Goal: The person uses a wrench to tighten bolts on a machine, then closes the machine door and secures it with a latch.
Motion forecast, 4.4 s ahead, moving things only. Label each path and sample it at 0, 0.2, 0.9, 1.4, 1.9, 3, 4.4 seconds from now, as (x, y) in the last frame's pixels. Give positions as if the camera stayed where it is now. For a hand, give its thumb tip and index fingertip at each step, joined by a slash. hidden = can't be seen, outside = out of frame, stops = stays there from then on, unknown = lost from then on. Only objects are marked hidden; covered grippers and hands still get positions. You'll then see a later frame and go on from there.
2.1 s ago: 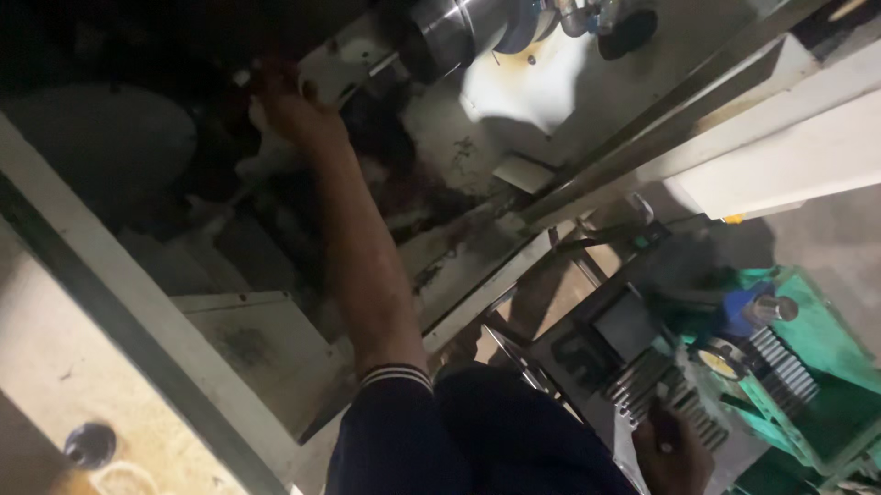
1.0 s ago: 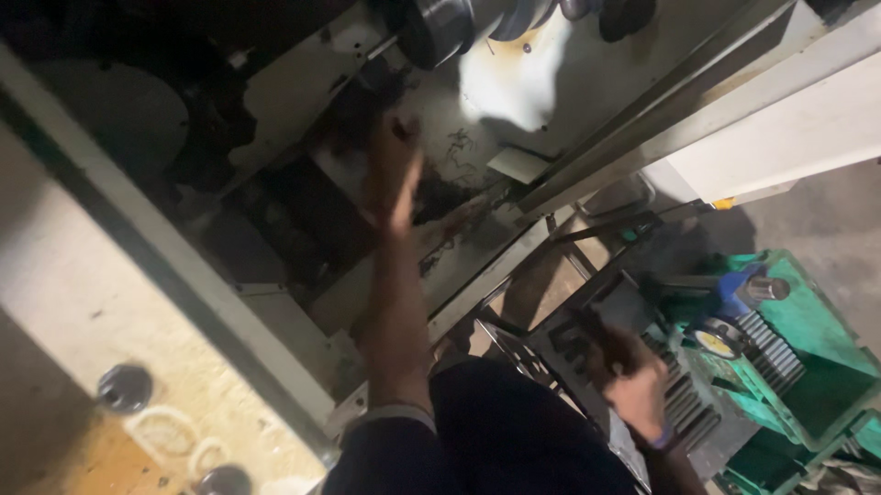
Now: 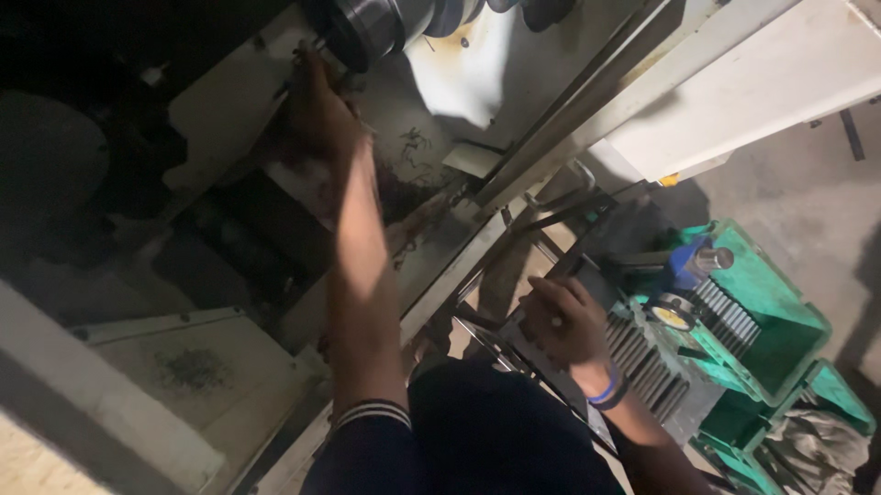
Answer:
steel rod: (556, 322) (569, 327) (556, 275) (600, 189) (600, 185) (604, 181) (592, 167)
steel rod: (315, 47) (305, 56) (405, 179) (252, 100) (266, 72) hidden hidden
steel rod: (466, 230) (458, 233) (429, 242) (312, 62) (314, 47) (319, 49) hidden
cream sliding machine door with windows: (674, 76) (674, 76) (674, 76) (674, 76) (674, 76) (674, 76) (691, 120)
left hand: (311, 62)/(323, 61) (293, 74)/(302, 76) (417, 195)/(404, 155) (261, 63)/(229, 69) (296, 61)/(251, 64) (321, 62)/(282, 69) (325, 96)/(307, 81)
right hand: (532, 309)/(533, 285) (542, 314)/(544, 289) (535, 262)/(536, 249) (593, 196)/(599, 171) (584, 184)/(597, 171) (596, 187)/(606, 151) (575, 163)/(591, 163)

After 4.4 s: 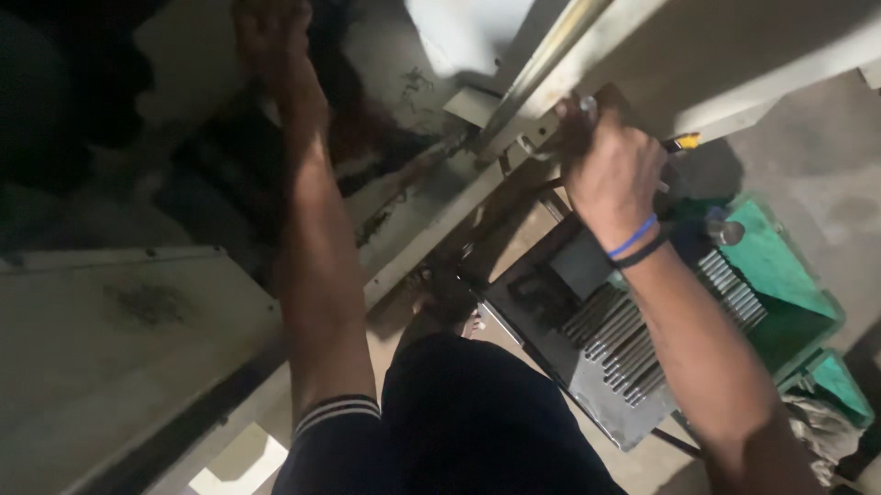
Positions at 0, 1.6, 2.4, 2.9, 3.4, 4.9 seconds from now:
steel rod: (588, 115) (598, 101) hidden hidden hidden hidden
cream sliding machine door with windows: (688, 48) outside hidden hidden (451, 217) (358, 226)
left hand: (301, 18)/outside (276, 4)/(262, 3) outside outside outside outside
right hand: (568, 109)/(588, 111) (566, 107)/(562, 110) unknown

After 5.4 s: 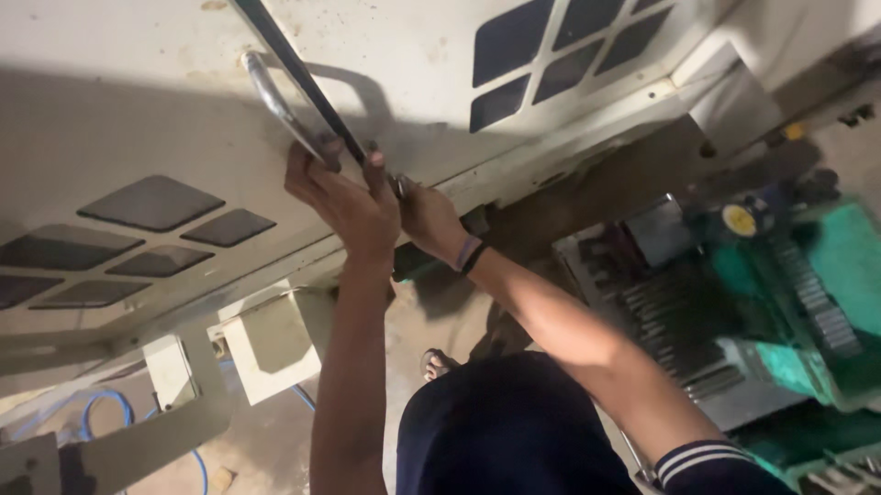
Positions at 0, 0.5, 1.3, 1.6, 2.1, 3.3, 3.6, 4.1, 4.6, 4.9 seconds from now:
steel rod: hidden hidden (486, 333) hidden hidden (566, 375) (557, 414) (554, 416) (549, 415) (557, 417)
steel rod: hidden hidden hidden hidden (393, 397) (498, 347) (541, 362) (543, 373) (538, 377) (539, 381)
black U-shaped snap gauge: hidden hidden (605, 272) (605, 272) (621, 267) (538, 329) (536, 356) (530, 376) stops
cream sliding machine door with windows: (158, 179) (155, 207) (301, 219) stops
cream sliding machine door with windows: (468, 69) (474, 99) (444, 133) (444, 133) (444, 133) (444, 133) hidden hidden hidden hidden
left hand: (378, 151)/(329, 141) (389, 202)/(332, 159) (462, 349)/(463, 323) (485, 369)/(485, 349) (402, 392)/(389, 407) (486, 368)/(483, 350) (520, 381)/(522, 357) (516, 393)/(519, 371) (510, 400)/(516, 377) (510, 399)/(522, 386)
right hand: (392, 198)/(393, 185) (389, 209)/(399, 188) (465, 313)/(457, 309) (478, 348)/(474, 337) (581, 289)/(597, 270) (550, 337)/(535, 314) (547, 370)/(525, 343) (529, 368)/(516, 351) (525, 369)/(513, 357) (529, 382)/(512, 368)

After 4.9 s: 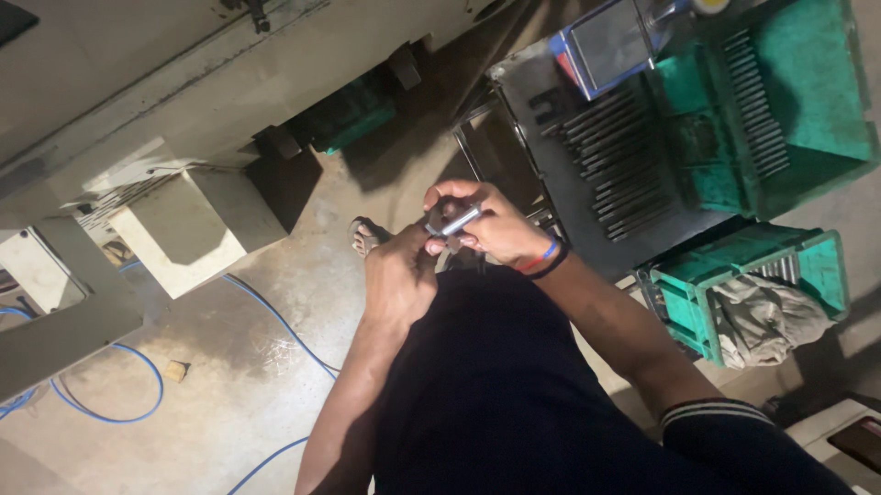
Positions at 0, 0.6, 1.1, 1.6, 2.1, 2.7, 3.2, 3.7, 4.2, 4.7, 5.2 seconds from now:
steel rod: (480, 258) hidden hidden hidden hidden hidden hidden hidden (460, 238) (447, 231) (452, 234)
steel rod: (458, 223) (446, 237) (435, 247) (427, 245) (430, 236) (450, 232) (465, 256) (467, 279) (425, 229) (401, 245) (431, 257)
black U-shaped snap gauge: (447, 220) (438, 229) (428, 237) (417, 241) (423, 229) (427, 226) (451, 244) (446, 224) (468, 155) (469, 182) (442, 225)
left hand: (427, 246)/(439, 230) (465, 258)/(433, 252) (454, 260)/(444, 257) (446, 258)/(431, 260) (446, 251)/(421, 245) (438, 251)/(418, 242) (433, 261)/(432, 220) (444, 267)/(433, 273) (442, 231)/(443, 230) (433, 252)/(426, 248) (429, 251)/(421, 242)
right hand: (449, 226)/(428, 211) (436, 213)/(422, 216) (417, 219)/(405, 222) (409, 232)/(403, 232) (419, 224)/(409, 215) (442, 191)/(431, 233) (442, 226)/(433, 235) (447, 214)/(432, 208) (483, 164)/(466, 157) (482, 182)/(468, 177) (459, 230)/(441, 216)

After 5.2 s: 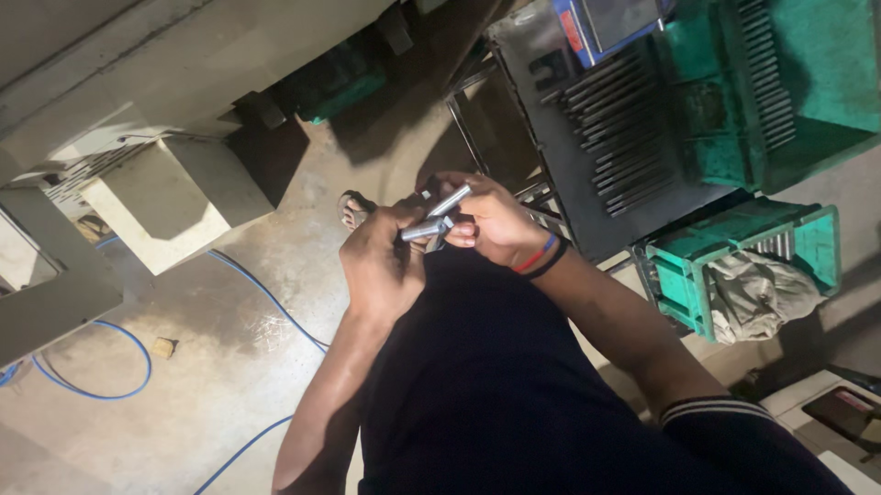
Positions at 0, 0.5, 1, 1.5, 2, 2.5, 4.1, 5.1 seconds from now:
steel rod: (446, 205) (446, 214) (446, 232) (399, 189) (477, 165) (573, 209) (595, 335) (593, 339)
steel rod: (424, 230) (405, 234) (422, 237) (383, 191) (469, 166) (515, 146) hidden hidden
black U-shaped snap gauge: (435, 197) (434, 209) (441, 209) (560, 173) (577, 163) stops
left hand: (421, 224)/(413, 214) (426, 229)/(418, 237) (452, 235)/(439, 231) (419, 198)/(402, 208) (479, 196)/(482, 183) (529, 156)/(520, 142) unknown
right hand: (453, 201)/(434, 187) (434, 195)/(426, 208) (441, 200)/(432, 201) (566, 176)/(565, 172) (572, 167)/(574, 169) (611, 183)/(584, 183) (612, 321)/(599, 322) (611, 326)/(597, 325)

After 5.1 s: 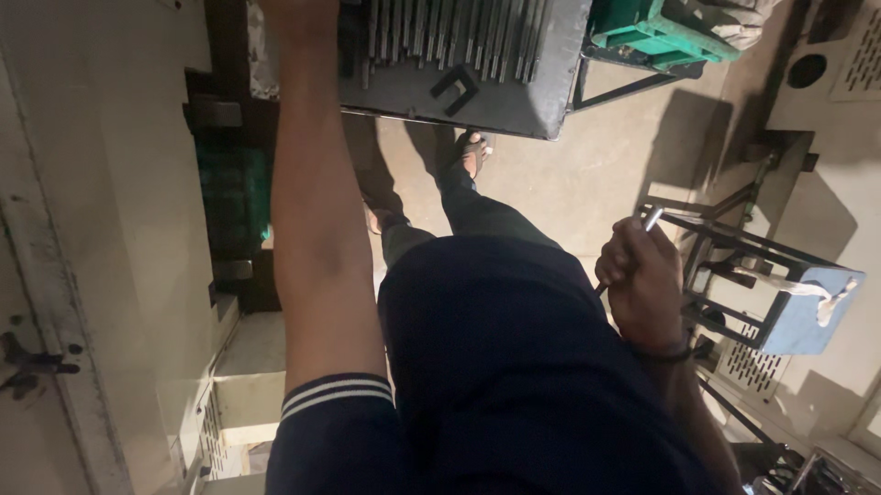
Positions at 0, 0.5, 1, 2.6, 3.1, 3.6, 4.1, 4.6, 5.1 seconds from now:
steel rod: (629, 249) (594, 211) (565, 162) hidden hidden hidden (322, 44) (295, 76) (293, 104)
steel rod: hidden hidden (544, 152) (597, 189) (599, 189) (604, 188) (581, 184) (591, 192) (569, 188)
dark notched snap gauge: (343, 45) (343, 45) (343, 45) (343, 45) (343, 45) (343, 45) (343, 45) (324, 76) (321, 80)
right hand: (633, 221)/(621, 233) (605, 195)/(589, 170) (551, 170)/(544, 134) (576, 197)/(567, 183) (576, 199)/(570, 186) (583, 197)/(574, 185) (564, 193)/(555, 181) (573, 202)/(565, 188) (550, 199)/(543, 185)

